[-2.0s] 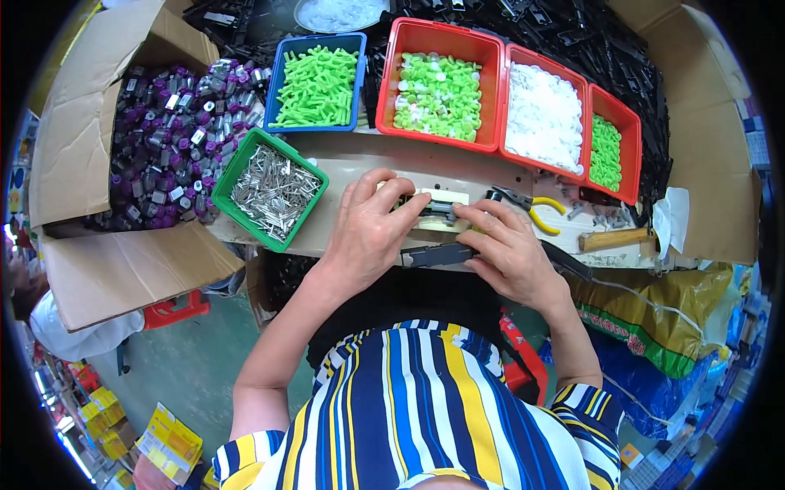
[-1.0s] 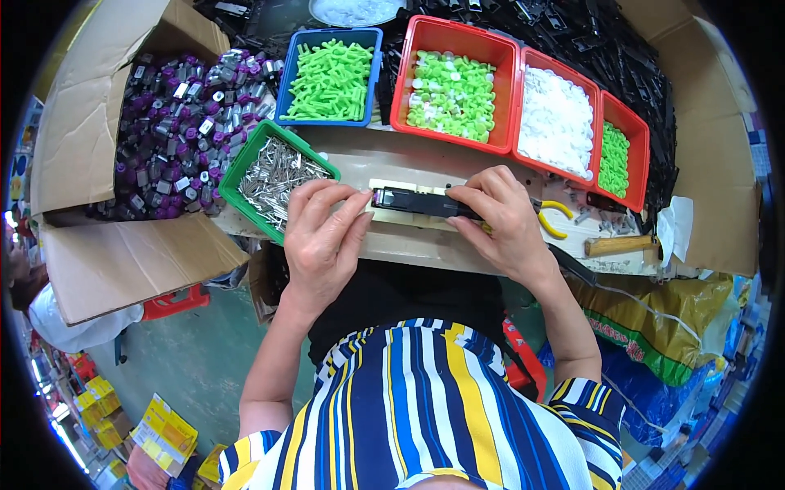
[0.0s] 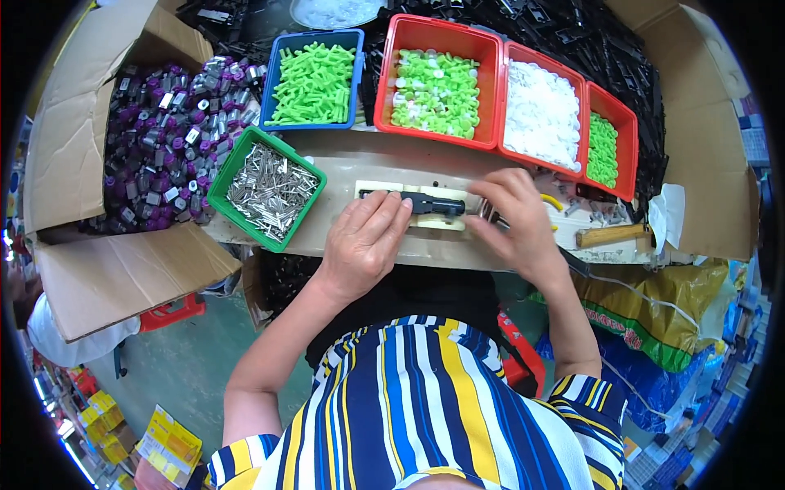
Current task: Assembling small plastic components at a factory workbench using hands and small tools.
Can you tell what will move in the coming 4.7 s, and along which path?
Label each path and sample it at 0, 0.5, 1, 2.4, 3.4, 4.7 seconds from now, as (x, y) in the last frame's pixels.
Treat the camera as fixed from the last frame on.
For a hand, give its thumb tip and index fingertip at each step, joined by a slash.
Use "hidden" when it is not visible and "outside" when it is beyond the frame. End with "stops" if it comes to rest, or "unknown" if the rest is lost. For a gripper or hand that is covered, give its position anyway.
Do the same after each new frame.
small mallet with yellow tip: (505, 225) (529, 244) (494, 238) (454, 211) (528, 229) (513, 239)
left hand: (399, 223)/(408, 203) (404, 220)/(407, 199) (403, 218)/(411, 199) (427, 242)/(427, 219) (403, 225)/(402, 199) (404, 225)/(403, 198)
right hand: (474, 221)/(477, 194) (531, 256)/(537, 244) (492, 248)/(508, 244) (465, 223)/(483, 214) (509, 239)/(528, 239) (511, 240)/(528, 238)

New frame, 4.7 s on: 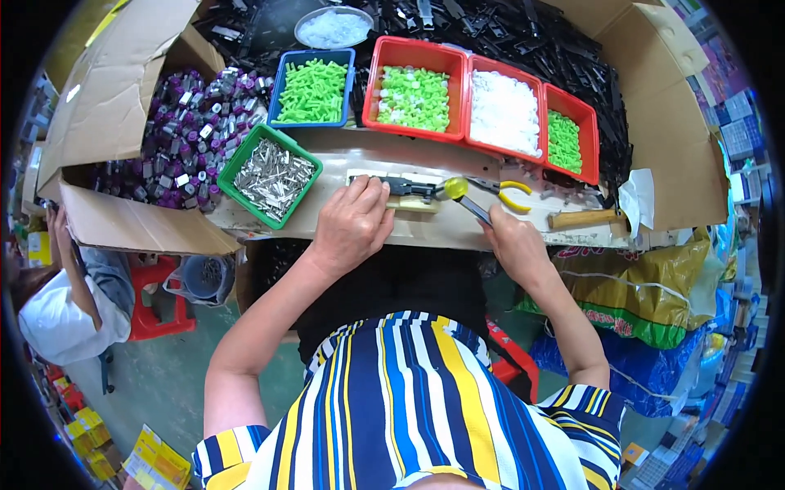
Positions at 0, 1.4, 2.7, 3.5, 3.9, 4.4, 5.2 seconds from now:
black plastic housing cover: (395, 186) (381, 192) (402, 207) (406, 223) (406, 251) (300, 296) hidden
yellow-handled pliers: (500, 189) (504, 190) (475, 208) (471, 223) (471, 234) (491, 193) (489, 193)
left hand: (388, 214)/(386, 188) (401, 200)/(405, 166) (425, 216)/(423, 202) (428, 234)/(417, 236) (405, 231)/(412, 277) (315, 306)/(304, 300) (266, 61)/(277, 46)
right hand: (486, 225)/(501, 223) (519, 206)/(517, 195) (486, 224)/(465, 204) (490, 235)/(492, 229) (493, 243)/(496, 234) (502, 216)/(498, 205) (499, 220)/(502, 198)

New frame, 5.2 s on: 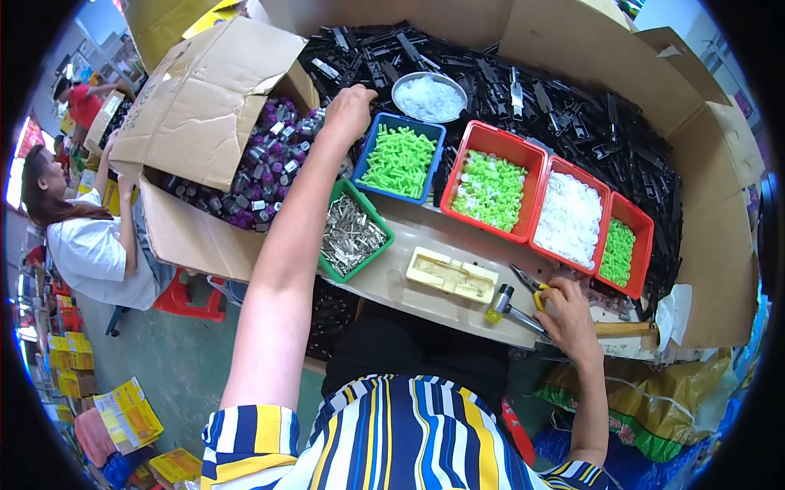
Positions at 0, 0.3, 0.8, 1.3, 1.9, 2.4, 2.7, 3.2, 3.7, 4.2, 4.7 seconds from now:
black plastic housing base: hidden (372, 104) (403, 141) (455, 272) (460, 276) (453, 273) stops
small motor with purple cap: hidden hidden hidden hidden hidden hidden (339, 137) (431, 265) (429, 294) (427, 263) (428, 261)
left hand: (360, 109)/(372, 97) (359, 110)/(368, 95) (390, 157)/(394, 133) (432, 278)/(445, 250) (443, 304)/(456, 271) (436, 311)/(445, 281) (432, 311)/(434, 281) (436, 279)/(436, 248) (436, 305)/(445, 286) (410, 297)/(413, 274) (419, 293)/(425, 264)
right hand: (540, 317)/(548, 297) (540, 318)/(547, 298) (539, 305)/(545, 284) (478, 291)/(477, 282) (410, 191)/(407, 176) (348, 141)/(353, 127) (351, 147)/(349, 131) (445, 276)/(440, 260) (447, 308)/(444, 285) (440, 274)/(444, 258) (438, 273)/(439, 258)

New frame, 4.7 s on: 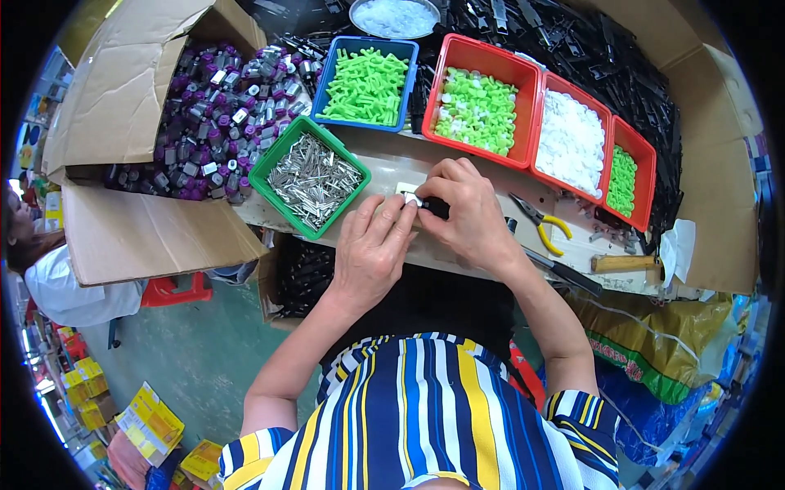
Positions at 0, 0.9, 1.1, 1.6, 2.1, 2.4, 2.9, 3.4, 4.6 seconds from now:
small white plastic gear: hidden hidden hidden hidden (451, 184) (450, 196) (448, 204) (447, 212) (430, 207)
thin metal pin: hidden hidden hidden hidden (432, 192) (444, 202) (435, 203) (445, 216) hidden
left hand: (407, 237)/(410, 203) (331, 197)/(327, 180) (323, 189)/(320, 182) (336, 179)/(333, 183) (429, 200)/(424, 179) (439, 204)/(418, 191) (430, 205)/(410, 193) (443, 224)/(445, 187) (416, 243)/(426, 220)
right hand: (426, 212)/(425, 194) (447, 112)/(452, 104) (464, 112)/(466, 107) (471, 127)/(474, 125) (458, 191)/(457, 175) (459, 196)/(452, 185) (450, 200)/(442, 190) (455, 215)/(459, 189) (444, 206)/(441, 188)

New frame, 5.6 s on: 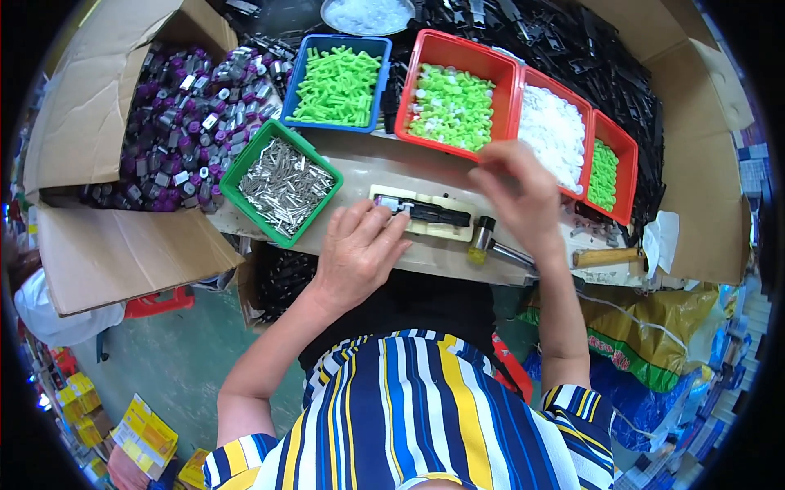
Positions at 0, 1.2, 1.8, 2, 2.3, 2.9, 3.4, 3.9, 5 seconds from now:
round white plastic gear: hidden (462, 191) (430, 220) (427, 218) (427, 218) (425, 228) (423, 234) hidden (413, 209)
left hand: (401, 243)/(404, 216) (401, 226)/(397, 220) (423, 244)/(425, 239) (420, 241)/(422, 236) (419, 246)/(421, 233) (419, 246)/(419, 235) (418, 244)/(422, 212) (418, 241)/(423, 203) (408, 244)/(415, 220)
right hand: (483, 172)/(487, 156) (472, 193)/(471, 189) (437, 226)/(440, 224) (435, 224)/(439, 221) (435, 224)/(438, 221) (434, 237)/(439, 232) (435, 239)/(435, 229) (435, 233)/(436, 223) (433, 219)/(434, 211)

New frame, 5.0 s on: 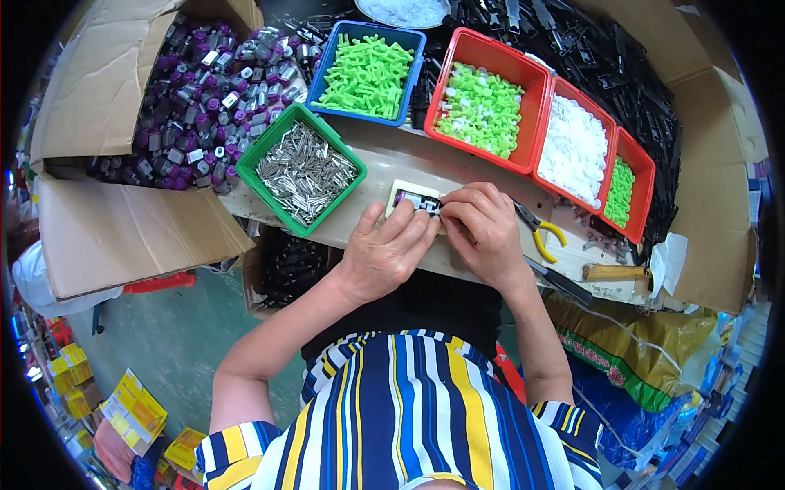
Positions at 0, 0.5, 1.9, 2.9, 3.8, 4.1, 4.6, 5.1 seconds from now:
small green plastic gear: hidden hidden hidden hidden (522, 184) (493, 191) (454, 204) (428, 202)
left hand: (421, 242)/(430, 219) (420, 243)/(428, 219) (340, 204)/(346, 179) (308, 178)/(303, 172) (318, 171)/(312, 163) (313, 169)/(311, 160) (347, 186)/(346, 178) (311, 182)/(307, 177)
right hand: (448, 220)/(450, 211) (447, 217)/(448, 206) (606, 229)/(607, 225) (611, 189)/(613, 191) (529, 184)/(529, 181) (496, 191)/(495, 186) (461, 195)/(451, 200) (437, 196)/(429, 197)

